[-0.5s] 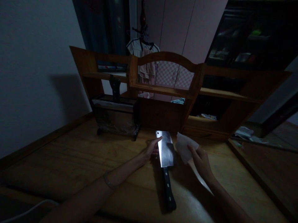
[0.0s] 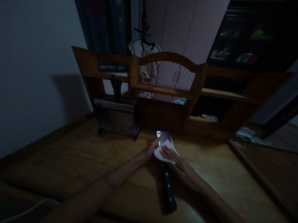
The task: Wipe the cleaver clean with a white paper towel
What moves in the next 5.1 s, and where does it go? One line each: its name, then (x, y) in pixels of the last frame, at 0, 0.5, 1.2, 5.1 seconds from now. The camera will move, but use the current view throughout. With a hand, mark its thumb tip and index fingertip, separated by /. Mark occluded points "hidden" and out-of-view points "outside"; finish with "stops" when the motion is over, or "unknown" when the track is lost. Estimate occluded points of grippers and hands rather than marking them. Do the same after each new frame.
steel cleaver with black handle: hidden (167, 160) (166, 158) (153, 160)
white paper towel: (166, 153) (166, 165) (170, 162) (159, 180)
right hand: (169, 165)/(162, 153) (171, 168)/(163, 164) (178, 167)/(169, 162) (164, 196)/(150, 186)

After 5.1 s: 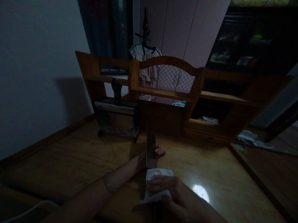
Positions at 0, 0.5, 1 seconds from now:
steel cleaver with black handle: (152, 164) (159, 163) (167, 163)
white paper towel: (157, 185) (159, 175) (154, 172)
right hand: (162, 201)/(148, 190) (164, 197)/(149, 183) (165, 185)/(150, 169)

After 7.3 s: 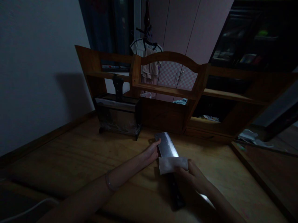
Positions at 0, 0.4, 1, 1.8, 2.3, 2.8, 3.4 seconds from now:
white paper towel: (173, 165) (181, 157) (170, 163) (176, 167) (176, 165) (190, 147) (171, 160)
right hand: (177, 167)/(179, 171) (184, 156)/(182, 161) (174, 167)/(164, 158) (183, 167)/(184, 169) (182, 165)/(182, 167) (189, 150)/(185, 155) (174, 163)/(166, 159)

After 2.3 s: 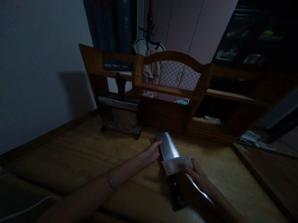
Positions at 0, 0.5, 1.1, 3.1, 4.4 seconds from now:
white paper towel: (177, 165) (192, 147) (172, 160) (172, 163) (173, 159)
right hand: (183, 165)/(183, 167) (190, 150)/(186, 155) (175, 163)/(168, 159) (175, 167)/(181, 174) (175, 163)/(177, 174)

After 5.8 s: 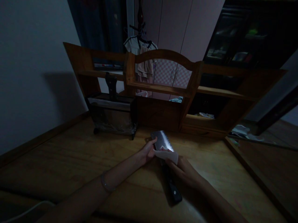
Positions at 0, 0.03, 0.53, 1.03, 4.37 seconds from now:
white paper towel: (167, 155) (167, 156) (166, 160) (171, 168) (167, 155)
right hand: (169, 159)/(163, 159) (169, 159)/(162, 159) (169, 166)/(166, 167) (177, 165)/(176, 161) (172, 158)/(164, 149)

